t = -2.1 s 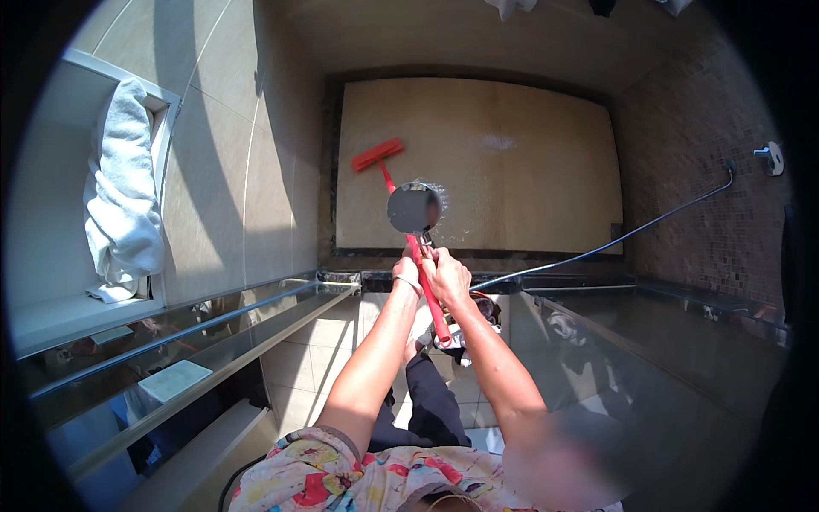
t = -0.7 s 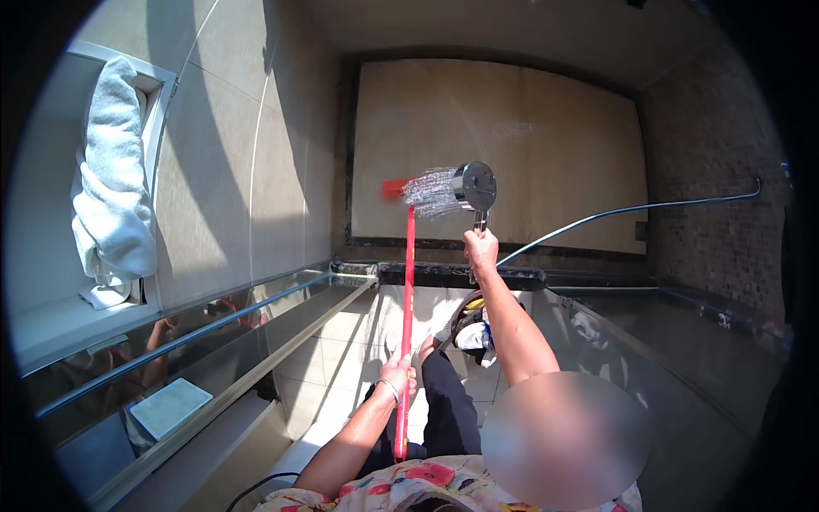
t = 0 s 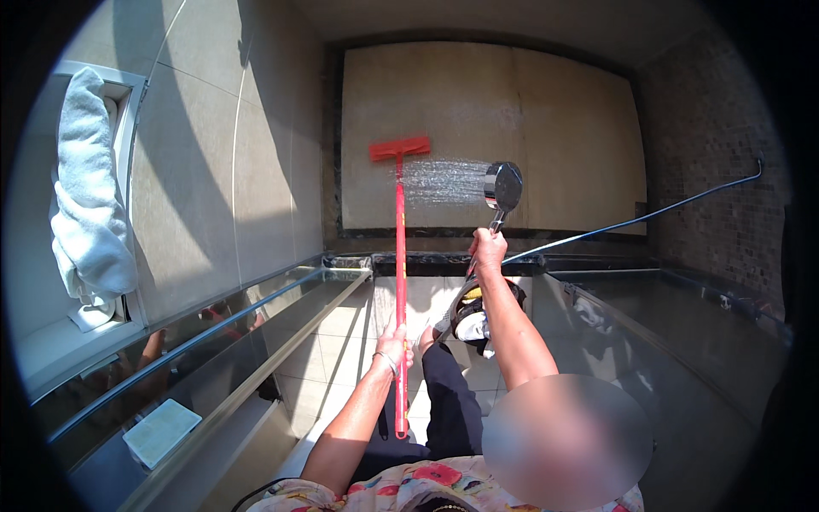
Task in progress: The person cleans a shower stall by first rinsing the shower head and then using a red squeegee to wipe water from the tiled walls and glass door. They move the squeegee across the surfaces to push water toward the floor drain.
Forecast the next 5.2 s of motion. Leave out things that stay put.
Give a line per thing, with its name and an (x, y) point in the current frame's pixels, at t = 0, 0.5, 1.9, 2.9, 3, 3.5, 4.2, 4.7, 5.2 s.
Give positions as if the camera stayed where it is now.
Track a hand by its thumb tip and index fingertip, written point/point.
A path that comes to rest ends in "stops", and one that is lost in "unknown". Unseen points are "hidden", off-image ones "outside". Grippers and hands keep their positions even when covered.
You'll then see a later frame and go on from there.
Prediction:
red long-handled floor brush: (401, 271) (404, 273) (413, 285) (456, 248) (469, 247) (478, 232) (455, 165) (460, 136) (439, 125)
chrome handheld shower head: (502, 196) (527, 198) (572, 233) (617, 272) (615, 272) (624, 265) (588, 199) (529, 153) (513, 136)
left hand: (403, 330)/(401, 321) (405, 332)/(402, 320) (388, 351)/(383, 334) (409, 291)/(412, 273) (432, 286)/(435, 270) (455, 272)/(451, 259) (442, 203)/(441, 200) (459, 161)/(457, 161) (434, 151)/(433, 150)
right hand: (480, 230)/(482, 236) (497, 226)/(494, 234) (537, 251)/(533, 258) (577, 275)/(572, 280) (577, 278)/(574, 283) (579, 259)/(579, 262) (538, 203)/(537, 208) (492, 172)/(497, 179) (489, 167)/(493, 173)

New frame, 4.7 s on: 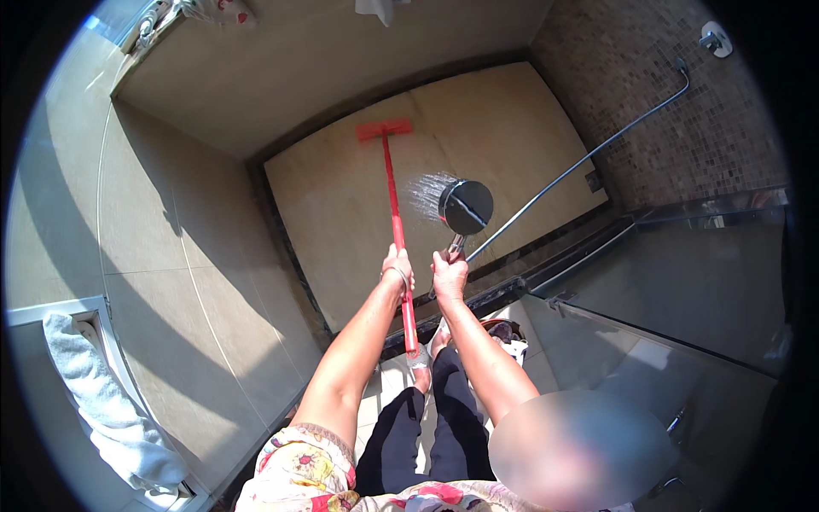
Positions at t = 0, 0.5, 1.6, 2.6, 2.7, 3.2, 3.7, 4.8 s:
red long-handled floor brush: (397, 224) (375, 220) (374, 241) (379, 249) (386, 241) (416, 216) (438, 205) (496, 237)
chrome handheld shower head: (465, 215) (443, 207) (447, 213) (492, 218) (498, 217) (533, 200) (560, 212) (591, 241)
left hand: (405, 250)/(404, 248) (379, 249)/(379, 246) (390, 277)/(387, 273) (394, 284)/(391, 281) (398, 274)/(395, 271) (423, 252)/(417, 248) (433, 241)/(429, 242) (468, 279)/(462, 268)
right hand: (438, 251)/(445, 255) (433, 249)/(439, 252) (434, 257)/(437, 261) (464, 257)/(468, 261) (469, 256)/(472, 260) (501, 231)/(504, 235) (523, 235)/(525, 240) (553, 252)/(552, 258)

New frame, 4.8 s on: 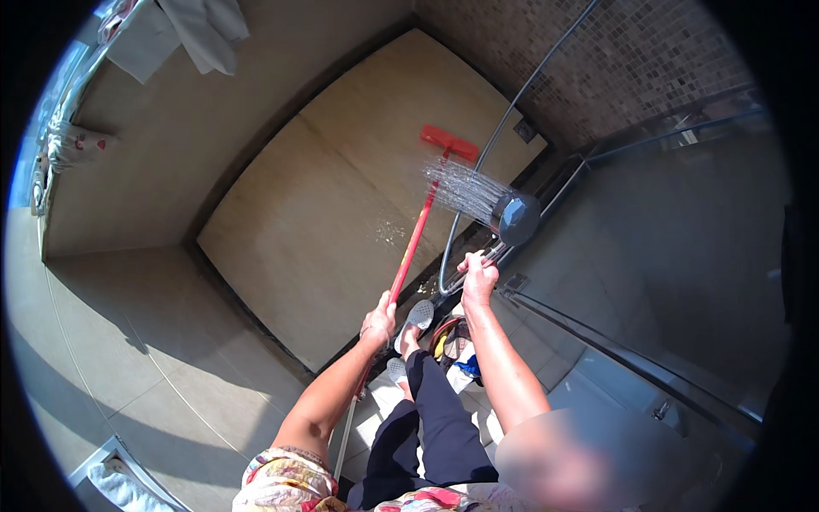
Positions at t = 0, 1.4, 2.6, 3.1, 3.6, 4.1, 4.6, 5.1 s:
red long-handled floor brush: (411, 250) (349, 226) (426, 224) (455, 210) (474, 191) (471, 186) (470, 171) (475, 169)
chrome handheld shower head: (513, 225) (534, 191) (562, 216) (590, 236) (593, 241) (577, 248) (568, 234) (567, 235)
left hand: (394, 306)/(387, 294) (351, 281)/(346, 278) (410, 281)/(403, 270) (419, 273)/(412, 261) (445, 217)/(438, 213) (446, 208)/(441, 203) (446, 201)/(438, 196) (449, 198)/(442, 192)
right hand: (470, 254)/(471, 260) (482, 215)/(485, 221) (517, 223)/(518, 226) (547, 228)/(547, 236) (550, 228)/(547, 235) (534, 229)/(535, 236) (522, 216)/(523, 224) (522, 218)/(522, 224)

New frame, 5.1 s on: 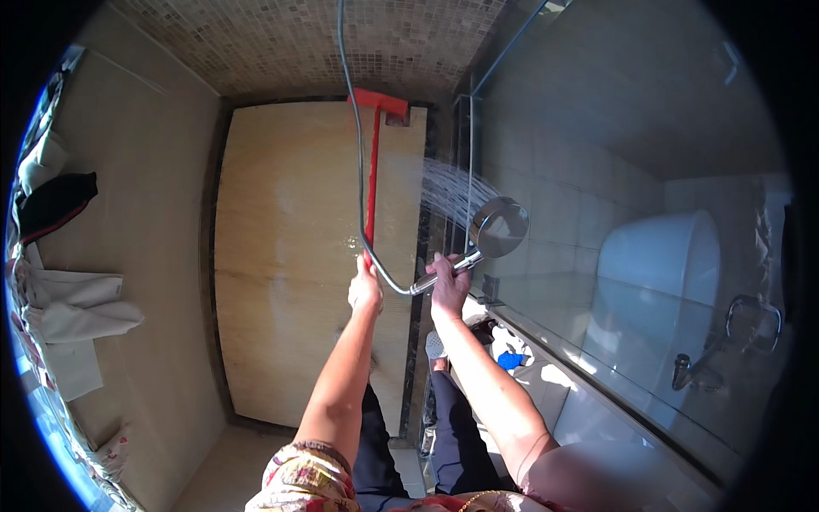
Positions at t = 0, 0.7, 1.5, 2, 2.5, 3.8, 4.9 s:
red long-handled floor brush: (371, 218) (365, 217) (369, 221) (387, 230) (395, 230) stops
chrome handheld shower head: (494, 232) (504, 225) (503, 238) (491, 219) (478, 185) (435, 227) (417, 229)
left hand: (371, 266)/(362, 262) (363, 269)/(354, 264) (372, 271)/(360, 266) (390, 273)/(379, 266) (394, 269)/(394, 258) (401, 302)/(405, 289) (403, 309)/(408, 303)
right hand: (439, 255)/(444, 258) (446, 248)/(450, 252) (447, 258)/(453, 261) (439, 244)/(444, 249) (433, 220)/(438, 225) (389, 257)/(396, 262) (384, 266)/(391, 275)

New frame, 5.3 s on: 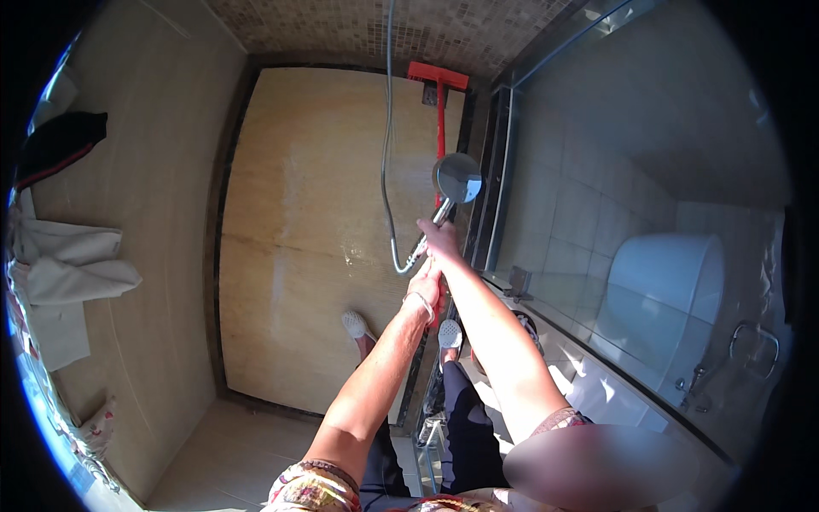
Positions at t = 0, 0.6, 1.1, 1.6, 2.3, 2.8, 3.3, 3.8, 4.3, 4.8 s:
red long-handled floor brush: (439, 202) (434, 209) (419, 202) (405, 198) (323, 176) (308, 188) (290, 190) (277, 222) (261, 214) (329, 341)
chrome handheld shower head: (456, 184) (457, 204) (501, 205) (489, 227) (381, 180) (352, 204) (324, 200) (310, 253) (305, 221) (351, 279)
left hand: (441, 261)/(448, 267) (431, 280)/(437, 280) (420, 286)/(420, 278) (400, 275)/(411, 278) (328, 244)/(340, 255) (316, 263)/(328, 265) (305, 271)/(317, 273) (308, 323)/(320, 323) (290, 289)/(306, 298) (374, 414)/(386, 417)
right hand: (421, 222)/(427, 229) (414, 236)/(421, 243) (442, 213)/(446, 224) (419, 233)/(424, 241) (321, 209)/(328, 220) (305, 237)/(313, 245) (290, 246)/(297, 252) (283, 298)/(291, 298) (276, 267)/(287, 270) (320, 328)/(324, 320)

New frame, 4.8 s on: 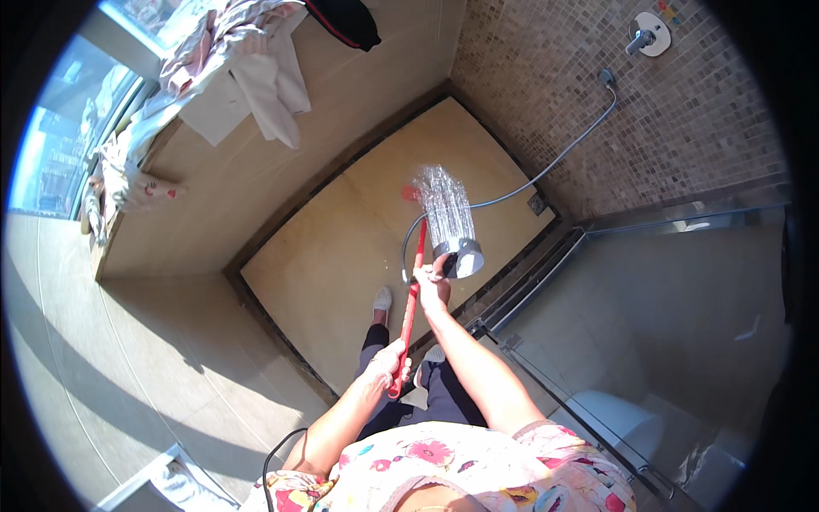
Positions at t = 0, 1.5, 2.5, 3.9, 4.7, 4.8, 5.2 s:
red long-handled floor brush: (416, 282) (380, 356) (374, 383) (366, 381) (350, 364) (332, 346) (380, 358)
chrome handheld shower head: (456, 260) (400, 328) (374, 351) (369, 352) (359, 353) (363, 343) (418, 309)
left hand: (403, 342)/(406, 351) (391, 374)/(394, 371) (391, 398)/(401, 400) (381, 399)/(383, 394) (366, 384)/(364, 378) (345, 360)/(349, 357) (402, 394)/(394, 387)
right hand: (417, 271)/(421, 269) (419, 358)/(422, 348) (398, 375)/(400, 367) (395, 378)/(397, 370) (387, 377)/(391, 369) (388, 369)/(392, 361) (427, 343)/(431, 337)

